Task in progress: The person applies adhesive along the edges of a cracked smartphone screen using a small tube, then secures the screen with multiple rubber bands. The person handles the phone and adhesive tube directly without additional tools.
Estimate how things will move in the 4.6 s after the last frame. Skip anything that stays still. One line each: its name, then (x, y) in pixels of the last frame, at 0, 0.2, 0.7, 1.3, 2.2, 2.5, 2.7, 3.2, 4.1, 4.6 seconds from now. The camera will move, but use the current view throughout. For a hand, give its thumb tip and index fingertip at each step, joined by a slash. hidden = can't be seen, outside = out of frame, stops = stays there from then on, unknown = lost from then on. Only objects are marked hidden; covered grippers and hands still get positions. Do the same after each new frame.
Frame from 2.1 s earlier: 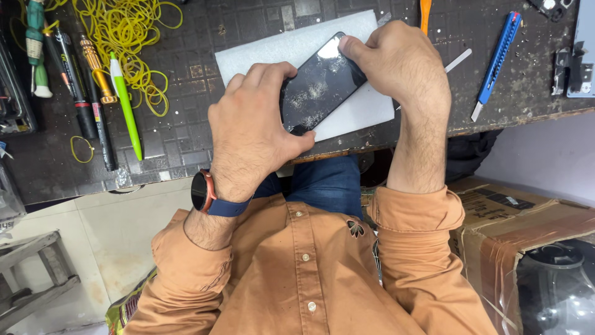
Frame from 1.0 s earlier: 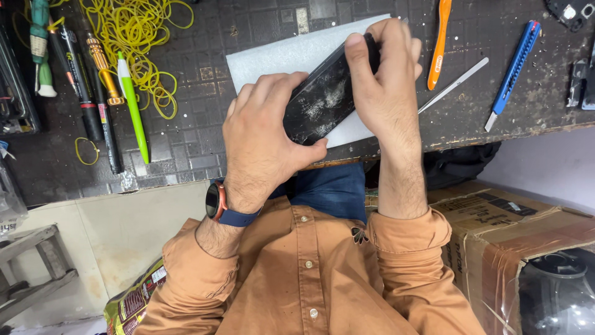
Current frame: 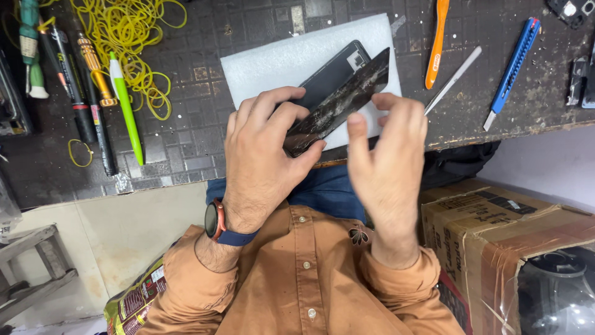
cracked phone screen: (338, 102) (327, 90) (276, 50) (266, 90) (275, 97) (305, 74) (261, 59) (219, 93) (228, 102) (235, 107)
black phone body: (325, 86) (313, 73) (255, 43) (254, 81) (269, 101) (296, 79) (252, 68) (234, 106) (246, 98) (246, 125)
white foam sheet: (312, 87) (302, 81) (267, 58) (260, 89) (227, 100) (239, 107) (232, 105) (235, 87) stops
left hand: (318, 145)/(304, 118) (311, 139)/(290, 113) (243, 151)/(248, 87) (211, 157)/(240, 112) (241, 179)/(153, 95) (216, 187)/(199, 103) (192, 183)/(173, 93) (152, 102)/(159, 30) (185, 125)/(186, 47) (173, 114)/(178, 63)
right hand: (352, 115)/(384, 101) (304, 121)/(360, 75) (228, 119)/(303, 43) (236, 149)/(282, 95) (268, 164)/(284, 104) (302, 163)/(310, 79) (291, 148)/(269, 50) (275, 152)/(239, 81) (273, 141)/(255, 96) (282, 140)/(265, 80)

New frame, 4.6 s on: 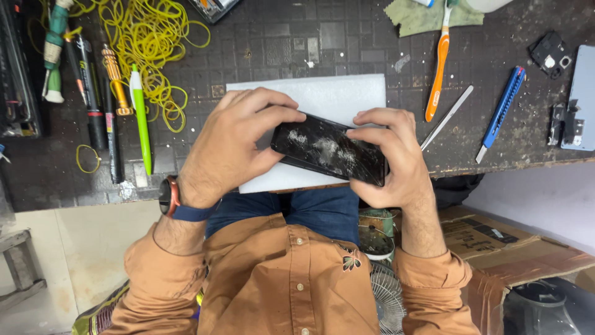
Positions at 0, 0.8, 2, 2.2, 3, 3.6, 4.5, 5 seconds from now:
cracked phone screen: (328, 149) (339, 139) (334, 126) (335, 124) (341, 124) (339, 132) (339, 137) (344, 136)
black phone body: (325, 160) (333, 154) (333, 148) stops
blue and white adhesive tube: hidden outside outside outside outside outside (448, 164) (473, 37)
small white tube cap: hidden outside outside outside outside (413, 23) (416, 150) (436, 35)
left hand: (281, 150)/(298, 117) (280, 135)/(290, 109) (288, 137)/(278, 105) (285, 139)/(279, 105) (292, 135)/(285, 102) (290, 139)/(284, 109) (288, 144)/(285, 111) (292, 144)/(291, 111)
right hand: (353, 174)/(354, 132) (346, 173)/(398, 94) outside outside outside outside (420, 160)/(424, 141) (442, 33)/(455, 25)

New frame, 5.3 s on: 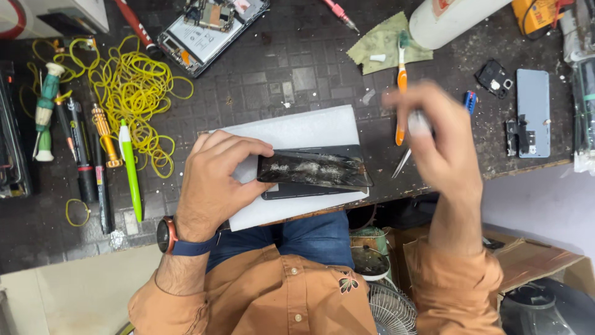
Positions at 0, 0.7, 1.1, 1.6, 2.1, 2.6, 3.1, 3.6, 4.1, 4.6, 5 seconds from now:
cracked phone screen: (314, 169) (320, 172) (319, 166) (318, 168) (317, 174) (302, 178) (297, 175) (298, 165) (297, 161) stops
blue and white adhesive tube: (418, 124) (392, 178) (394, 174) (422, 223) (348, 233) (283, 206) (278, 187) (277, 182) stops
left hand: (271, 180)/(266, 155) (275, 187)/(270, 164) (276, 183)/(270, 162) (276, 182)/(269, 163) (277, 190)/(269, 169) (264, 197)/(259, 172) (233, 193)/(253, 168) (233, 188)/(255, 162) (232, 183)/(255, 159) stops
right hand: (401, 135)/(392, 103) (372, 174)/(370, 161) (377, 172)/(381, 153) (405, 213)/(418, 209) (340, 230)/(338, 218) (287, 205)/(280, 194) (280, 188)/(281, 180) (278, 180)/(281, 173) (278, 176)/(282, 173) (278, 174)/(279, 167) (280, 173)/(281, 166)

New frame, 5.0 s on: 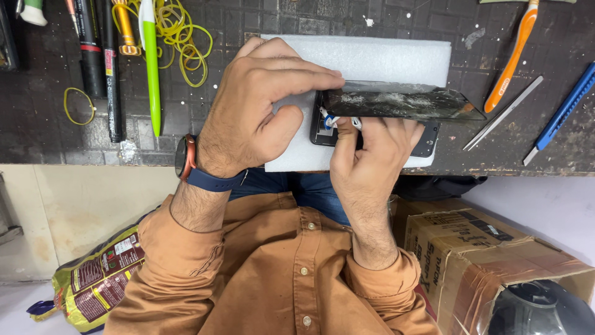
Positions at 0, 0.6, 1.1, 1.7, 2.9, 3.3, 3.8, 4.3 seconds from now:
blue and white adhesive tube: (339, 121) (342, 122) (347, 121) (346, 124) (346, 129) (346, 130) (345, 132) (348, 136)
left hand: (291, 114)/(332, 83) (304, 114)/(336, 84) (333, 121)/(334, 86) (331, 120)/(335, 88) (334, 118)/(337, 87) (332, 119)/(337, 88) (332, 121)/(336, 90) (341, 123)/(343, 91)
right hand: (344, 115)/(348, 105) (348, 118)/(349, 108) (346, 117)/(348, 117) (348, 120)/(350, 119) (347, 125)/(347, 119) (345, 126)/(347, 121) (345, 129)/(345, 123) (349, 131)/(348, 124)

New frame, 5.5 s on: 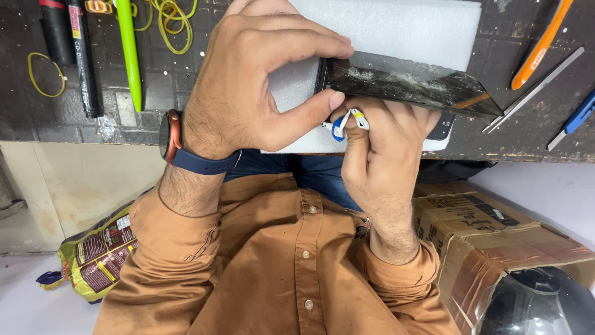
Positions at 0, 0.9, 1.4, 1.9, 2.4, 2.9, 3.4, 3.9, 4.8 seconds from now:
blue and white adhesive tube: (345, 122) (356, 123) (360, 125) (358, 123) (366, 125) (374, 127) (381, 126) (384, 128) (393, 130)
right hand: (349, 111)/(343, 112) (361, 116)/(352, 117) (360, 115)/(354, 123) (358, 110)/(353, 123) (368, 113)/(361, 125) (375, 114)/(368, 127) (381, 113)/(373, 125) (382, 116)/(377, 130) (393, 115)/(385, 130)

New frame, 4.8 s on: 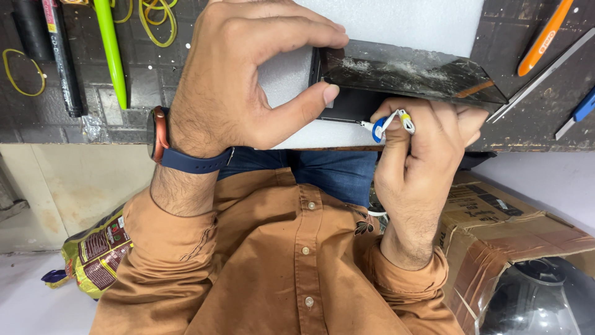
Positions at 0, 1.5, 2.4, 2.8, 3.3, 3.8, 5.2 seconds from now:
cracked phone screen: hidden (424, 72) (427, 74) (426, 72) (423, 72) (417, 68) (408, 50)
blue and white adhesive tube: (389, 124) (419, 128) (471, 156) (499, 168) (513, 161) (451, 148) (409, 133)
right hand: (387, 108)/(380, 124) (421, 111)/(408, 128) (465, 146)/(451, 145) (496, 166)/(501, 159) (516, 167)/(512, 163) (451, 153)/(466, 127) (404, 122)/(396, 119)

